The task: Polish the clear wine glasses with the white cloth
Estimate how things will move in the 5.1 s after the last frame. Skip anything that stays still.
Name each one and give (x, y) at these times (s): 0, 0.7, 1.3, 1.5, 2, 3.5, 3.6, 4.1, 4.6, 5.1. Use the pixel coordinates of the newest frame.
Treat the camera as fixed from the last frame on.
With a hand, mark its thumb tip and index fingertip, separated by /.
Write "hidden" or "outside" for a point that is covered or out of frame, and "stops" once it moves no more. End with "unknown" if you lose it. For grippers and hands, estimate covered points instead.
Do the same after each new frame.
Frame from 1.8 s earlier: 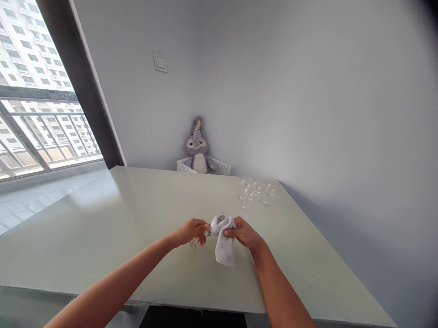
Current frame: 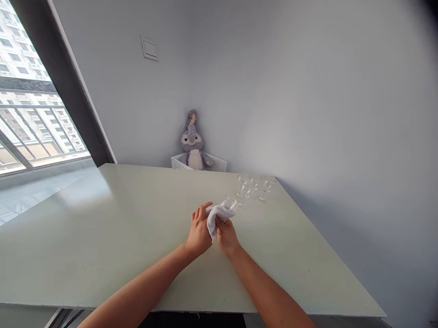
white cloth: (218, 217) (208, 230) (217, 217) (222, 214) (198, 230) (212, 219) (212, 219) (209, 225) (197, 220) (202, 215)
clear wine glass: (213, 217) (200, 219) (196, 210) (187, 202) (178, 201) hidden (257, 195) stops
left hand: (213, 223)/(220, 211) (204, 210)/(200, 204) (197, 207)/(197, 198) (191, 203)/(187, 193) (189, 207)/(171, 195) (214, 232)/(216, 220) (214, 232)/(216, 220) (211, 222)/(212, 219) (194, 213)/(186, 202) (205, 229)/(209, 215)
right hand: (217, 215)/(212, 214) (212, 228)/(209, 225) (221, 216)/(218, 219) (223, 214)/(221, 218) (199, 239)/(201, 228) unknown

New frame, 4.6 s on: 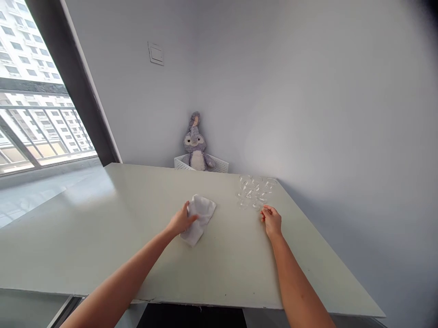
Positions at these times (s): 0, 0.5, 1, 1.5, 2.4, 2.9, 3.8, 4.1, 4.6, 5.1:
white cloth: (199, 218) (204, 212) (184, 186) (91, 198) (188, 214) (244, 262) (220, 255) stops
clear wine glass: (242, 193) (242, 193) (242, 193) (242, 193) (242, 193) (242, 193) (216, 201) (206, 201) (194, 194) (153, 183)
clear wine glass: (244, 185) (244, 185) (244, 185) (244, 185) (244, 185) (244, 185) (244, 185) (242, 188) (224, 190) (219, 192)
left hand: (197, 211)/(189, 200) (208, 226)/(211, 213) (189, 192)/(189, 187) (107, 197)/(101, 195) (193, 224)/(194, 212) (238, 272)/(248, 269) (210, 211)/(208, 202) (208, 209)/(207, 202) (196, 201)/(197, 201) (158, 187)/(158, 185)
right hand: (263, 208)/(263, 206) (265, 208)/(265, 207) (268, 208)/(269, 207) (268, 209)/(269, 208) (274, 208)/(276, 209) (268, 207)/(268, 206) (221, 209)/(221, 199) (238, 196)/(242, 190) (221, 197)/(220, 196) (216, 199)/(214, 199)

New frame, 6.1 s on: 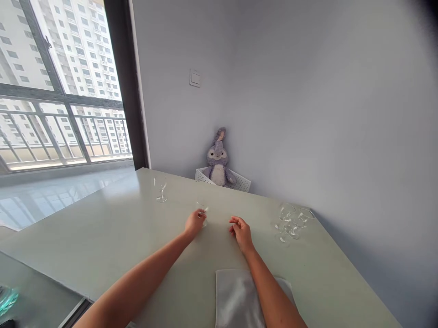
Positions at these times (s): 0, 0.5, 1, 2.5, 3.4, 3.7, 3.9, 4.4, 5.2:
clear wine glass: (285, 228) (285, 228) (285, 228) (217, 218) (158, 203) (154, 203) (151, 202) (143, 204) (145, 203)
clear wine glass: (203, 212) (155, 196) stops
clear wine glass: (284, 217) (284, 217) (284, 217) (250, 215) (243, 215) (243, 215) (243, 215) (243, 215) (219, 211)
left hand: (204, 216)/(205, 213) (160, 202)/(160, 202) (157, 202)/(150, 197) (209, 226)/(210, 214) (162, 209)/(161, 205) unknown
right hand: (234, 225)/(231, 218) (234, 223)/(232, 218) (248, 234)/(246, 228) (244, 220)/(246, 217) (238, 223)/(237, 222) (238, 222)/(237, 222) (238, 222)/(237, 222) (237, 222)/(236, 221) (278, 229)/(280, 227)

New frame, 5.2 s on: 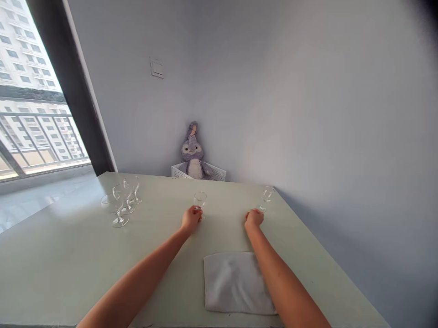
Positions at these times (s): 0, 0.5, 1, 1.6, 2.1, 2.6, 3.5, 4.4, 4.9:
white cloth: (236, 283) (236, 283) (236, 283) (236, 283) (236, 283) (236, 283) (205, 195) (279, 224) (191, 258)
clear wine glass: (199, 203) (158, 195) (146, 192) stops
clear wine glass: (265, 200) (259, 202) (243, 205) (180, 219) (140, 202) stops
left hand: (202, 211)/(202, 209) (162, 200)/(162, 198) (152, 203)/(146, 196) (184, 223)/(183, 219) (148, 205)/(147, 204) unknown
right hand: (250, 208)/(252, 206) (251, 208)/(252, 208) (238, 215)/(236, 211) (214, 239)/(208, 231) (238, 273)/(231, 273) (232, 280)/(233, 268) (195, 199)/(199, 192) (269, 226)/(272, 218) (191, 308)/(182, 272)

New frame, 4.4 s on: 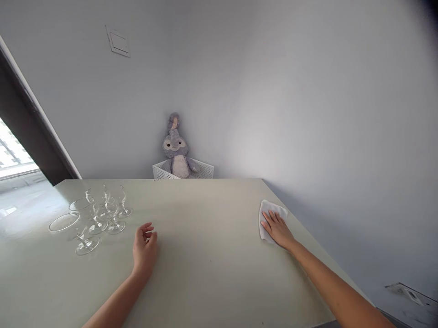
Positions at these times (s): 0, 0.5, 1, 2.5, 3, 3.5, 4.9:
white cloth: (272, 220) (183, 290) (273, 215) (183, 257) (198, 242) hidden (212, 254)
clear wine glass: (77, 231) (77, 231) (77, 231) (80, 230) (150, 217) (179, 224) (194, 235)
left hand: (156, 232)/(152, 225) (159, 231)/(155, 223) (159, 231)/(155, 223) (98, 235)/(78, 234) (159, 219)/(153, 214) (187, 228)/(178, 215) (197, 241)/(193, 234)
right hand: (262, 223)/(263, 213) outside/(174, 303) (261, 214)/(265, 208) (180, 258)/(174, 247) (204, 227)/(199, 233) unknown

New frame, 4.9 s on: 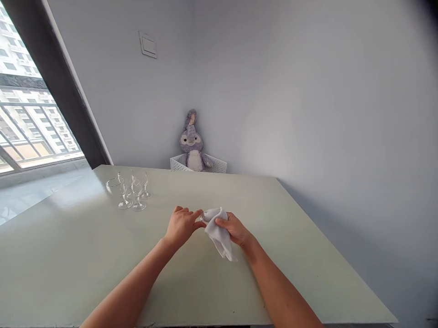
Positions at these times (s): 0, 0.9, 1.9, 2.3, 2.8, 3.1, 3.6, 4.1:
white cloth: (219, 231) (216, 223) (221, 220) (213, 225) (206, 237) (203, 235) (197, 237) (206, 254)
clear wine glass: (203, 219) (204, 221) (214, 222) (211, 215) (206, 212) (197, 215) (177, 199) (207, 217)
left hand: (206, 224)/(202, 218) (201, 226)/(195, 233) (208, 229)/(209, 215) (209, 223)/(208, 210) (200, 212)/(207, 206) (201, 211)/(199, 206) (172, 196)/(175, 196) (210, 228)/(202, 205)
right hand: (217, 220)/(213, 222) (217, 224)/(209, 220) (229, 205)/(220, 209) (225, 208)/(213, 208) (205, 225)/(203, 231) (205, 230)/(201, 226) (195, 242)/(193, 224) (212, 220)/(209, 219)

